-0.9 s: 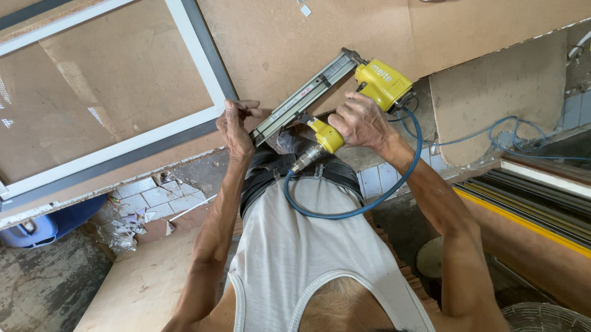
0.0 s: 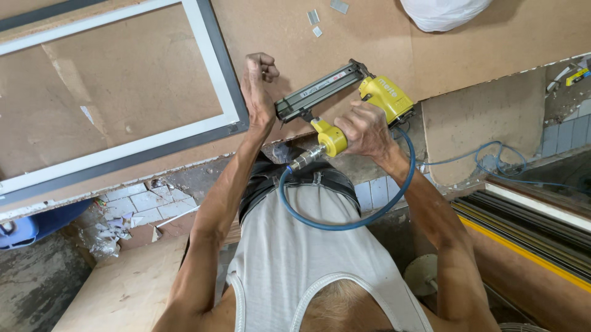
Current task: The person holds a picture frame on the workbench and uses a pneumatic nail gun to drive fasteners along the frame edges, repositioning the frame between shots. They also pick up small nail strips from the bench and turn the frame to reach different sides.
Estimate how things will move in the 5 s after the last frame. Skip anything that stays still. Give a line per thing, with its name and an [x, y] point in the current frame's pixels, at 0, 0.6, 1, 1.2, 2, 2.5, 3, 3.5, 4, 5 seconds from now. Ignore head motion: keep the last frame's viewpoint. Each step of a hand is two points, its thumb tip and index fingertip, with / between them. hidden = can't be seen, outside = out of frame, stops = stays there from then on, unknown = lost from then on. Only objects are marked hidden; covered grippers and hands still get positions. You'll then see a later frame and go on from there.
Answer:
yellow pneumatic nail gun: [356, 103] [336, 100] [335, 88] [268, 75] [199, 46] [206, 88] [276, 124] [242, 66] [226, 39] [181, 58]
dark grey picture frame with white border: [106, 92] [106, 92] [106, 92] [106, 92] [129, 89] [141, 87] [134, 100] [127, 102] [128, 114] [133, 118]
thin brown wooden strip: [69, 17] [69, 17] [69, 17] [69, 17] [82, 22] [88, 24] [92, 31] [90, 36] [98, 49] [102, 47]
left hand: [243, 68]/[264, 67] [215, 70]/[237, 67] [75, 124]/[60, 123] [26, 153]/outside unknown
right hand: [328, 139]/[341, 129] [306, 140]/[325, 126] [350, 117]/[350, 109] [296, 97]/[292, 91] [219, 74]/[216, 65] [217, 112]/[219, 106] [276, 154]/[283, 158] [239, 90]/[248, 95] [230, 57]/[232, 55] [184, 80]/[188, 83]

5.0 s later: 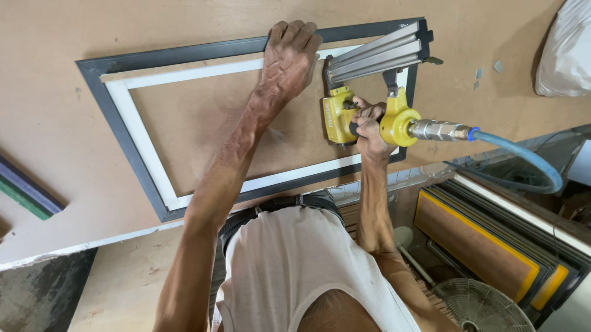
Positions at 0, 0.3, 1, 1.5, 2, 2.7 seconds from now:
yellow pneumatic nail gun: [368, 100] [347, 95] [329, 101] [255, 101] [261, 107] [283, 65]
dark grey picture frame with white border: [259, 124] [264, 120] [271, 116] [281, 112] [282, 115] [270, 102]
thin brown wooden strip: [257, 56] [259, 53] [266, 46] [274, 45] [272, 50] [252, 35]
left hand: [308, 52]/[310, 41] [272, 52]/[276, 44] [251, 56]/[252, 43] [179, 53]/[185, 41] [188, 58]/[192, 46] [26, 158]/outside
right hand: [365, 120]/[372, 124] [347, 116]/[353, 111] [327, 122]/[335, 117] [258, 124]/[265, 115] [265, 132]/[272, 125] [292, 81]/[298, 70]

